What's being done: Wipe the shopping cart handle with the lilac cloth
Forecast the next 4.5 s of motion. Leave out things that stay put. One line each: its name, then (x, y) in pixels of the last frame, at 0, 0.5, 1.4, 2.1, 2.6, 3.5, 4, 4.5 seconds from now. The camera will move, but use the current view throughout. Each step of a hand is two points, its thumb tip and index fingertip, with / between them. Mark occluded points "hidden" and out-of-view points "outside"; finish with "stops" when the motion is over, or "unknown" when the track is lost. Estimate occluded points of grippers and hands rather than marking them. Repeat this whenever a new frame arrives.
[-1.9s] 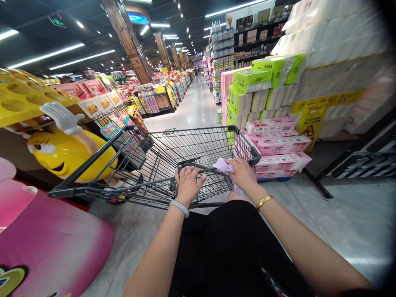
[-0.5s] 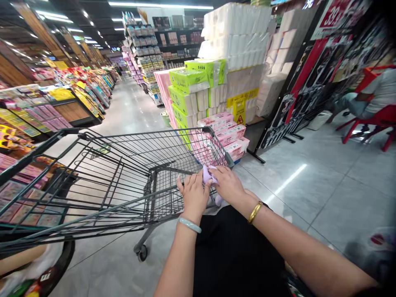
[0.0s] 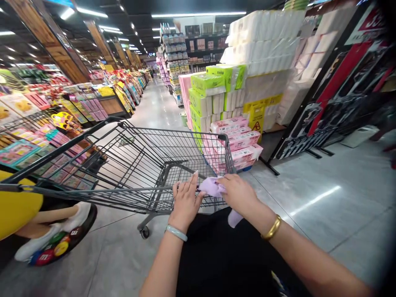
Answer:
dark metal shopping cart: (145, 172) (156, 173) (164, 171) (170, 167) (178, 160) (181, 161) stops
lilac cloth: (213, 187) (234, 192) (236, 191) (244, 179) (240, 174) (240, 176) (239, 162) (242, 175)
left hand: (204, 191)/(198, 173) (233, 198)/(224, 178) (235, 206)/(228, 195) (252, 189)/(237, 170) (248, 187)/(235, 169) stops
right hand: (225, 191)/(216, 182) (239, 192)/(228, 184) (240, 199)/(237, 189) (242, 183)/(240, 179) (241, 171)/(238, 170) (238, 173)/(239, 168) (238, 164)/(238, 158) (240, 172)/(241, 169)

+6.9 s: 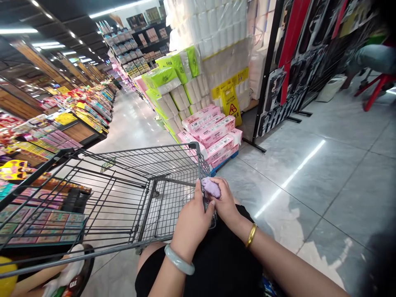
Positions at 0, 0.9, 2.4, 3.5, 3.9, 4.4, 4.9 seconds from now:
dark metal shopping cart: (124, 198) (114, 206) (96, 223) (94, 229) (100, 218) (110, 201) (119, 192)
lilac cloth: (212, 187) (214, 200) (214, 224) (194, 209) (182, 221) (181, 199) (180, 200)
left hand: (211, 202)/(197, 181) (213, 201)/(197, 183) (202, 238)/(196, 237) (199, 261)/(188, 256) (177, 258)/(172, 257) (169, 235)/(166, 223) (168, 227)/(168, 230)
right hand: (210, 193)/(210, 182) (214, 207)/(213, 192) (213, 229)/(213, 205) (201, 211)/(186, 209) (191, 219)/(175, 220) (188, 210)/(172, 203) (187, 209)/(176, 199)

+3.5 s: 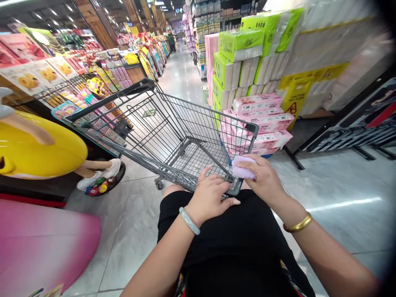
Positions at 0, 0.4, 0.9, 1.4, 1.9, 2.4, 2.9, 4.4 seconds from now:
dark metal shopping cart: (170, 140) (177, 135) (184, 127) (188, 125) (188, 126) (191, 127) (191, 122) (191, 117)
lilac cloth: (243, 167) (228, 171) (235, 155) (231, 156) (217, 171) (217, 167) (219, 161) (215, 165)
left hand: (240, 202)/(226, 196) (224, 190)/(212, 190) (216, 175)/(213, 166) (213, 170)/(209, 173) (208, 169)/(204, 173) (202, 166)/(198, 171) (196, 160)/(192, 165) (200, 161)/(200, 153)
right hand: (248, 172)/(237, 164) (235, 174)/(223, 167) (236, 166)/(228, 154) (232, 166)/(230, 153) (222, 174)/(222, 164) (219, 171)/(221, 162) (216, 169)/(216, 160) (219, 171)/(212, 165)

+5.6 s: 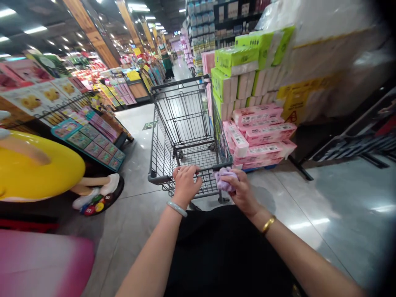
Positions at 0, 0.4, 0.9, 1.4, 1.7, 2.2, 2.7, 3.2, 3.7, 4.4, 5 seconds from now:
dark metal shopping cart: (189, 136) (185, 140) (180, 142) (172, 146) (166, 149) (156, 152) (153, 157) (148, 161) (146, 158) (147, 160) (153, 168)
lilac cloth: (225, 179) (222, 172) (219, 167) (201, 170) (191, 165) (171, 177) (162, 171) (149, 179) (145, 180) (147, 181) (145, 189)
left hand: (197, 175)/(200, 171) (203, 172)/(202, 163) (208, 176)/(207, 172) (185, 182)/(185, 189) (169, 185)/(170, 195) (162, 192)/(165, 193) (152, 195)/(152, 199) (140, 197)/(140, 203) (140, 192)/(145, 191) (136, 202)/(138, 201) (143, 205)/(141, 195)
right hand: (229, 182)/(221, 175) (224, 177)/(216, 171) (223, 174)/(217, 164) (209, 173)/(197, 168) (197, 170)/(185, 165) (180, 179)/(165, 174) (170, 177)/(155, 172) (157, 178)/(146, 176) (153, 176)/(146, 175) (157, 178)/(147, 178) (154, 189)/(143, 187)

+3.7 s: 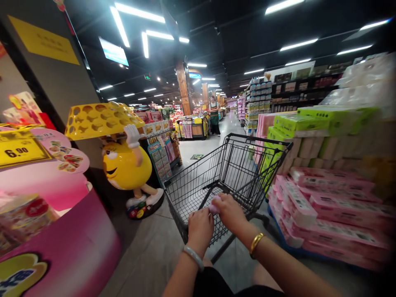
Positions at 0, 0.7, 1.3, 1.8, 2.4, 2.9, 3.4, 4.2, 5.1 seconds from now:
dark metal shopping cart: (220, 186) (220, 188) (224, 197) (228, 199) (228, 201) (230, 199) (231, 200) (230, 198) (230, 196)
lilac cloth: (215, 205) (217, 206) (216, 213) (237, 212) (233, 218) (252, 211) (262, 212) (282, 207) (314, 202)
left hand: (209, 213)/(210, 215) (205, 221)/(205, 221) (210, 228)/(209, 217) (222, 227)/(222, 216) (223, 229)/(222, 221) (241, 229)/(239, 218) (254, 224)/(252, 214) (271, 219)/(265, 214) (292, 213)/(285, 209)
right hand: (222, 204)/(216, 201) (226, 208)/(217, 204) (224, 216)/(214, 210) (243, 220)/(232, 206) (245, 227)/(231, 211) (261, 223)/(249, 208) (272, 223)/(260, 205) (290, 219)/(280, 202) (310, 210)/(305, 197)

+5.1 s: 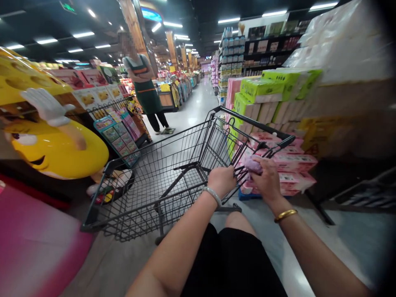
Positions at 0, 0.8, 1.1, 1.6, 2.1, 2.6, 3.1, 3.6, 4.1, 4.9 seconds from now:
dark metal shopping cart: (183, 172) (196, 167) (195, 167) (192, 163) (191, 167) (184, 166) (185, 167) (187, 169) (192, 168) (212, 172)
lilac cloth: (253, 165) (249, 175) (238, 187) (233, 182) (214, 197) (193, 200) (184, 208) (180, 214) (190, 212) (222, 204)
left hand: (235, 177)/(232, 174) (235, 173)/(235, 171) (233, 172)/(234, 171) (217, 180)/(212, 180) (179, 196)/(175, 198) (176, 195)/(168, 204) (177, 195)/(171, 201) (179, 195)/(175, 201) (188, 195)/(183, 201) (212, 194)/(205, 198)
right hand: (250, 173)/(247, 162) (243, 181)/(245, 174) (237, 188)/(238, 180) (229, 189)/(231, 182) (212, 199)/(212, 192) (192, 208)/(191, 202) (186, 214)/(179, 207) (181, 218)/(173, 211) (191, 217)/(182, 208) (222, 211)/(219, 203)

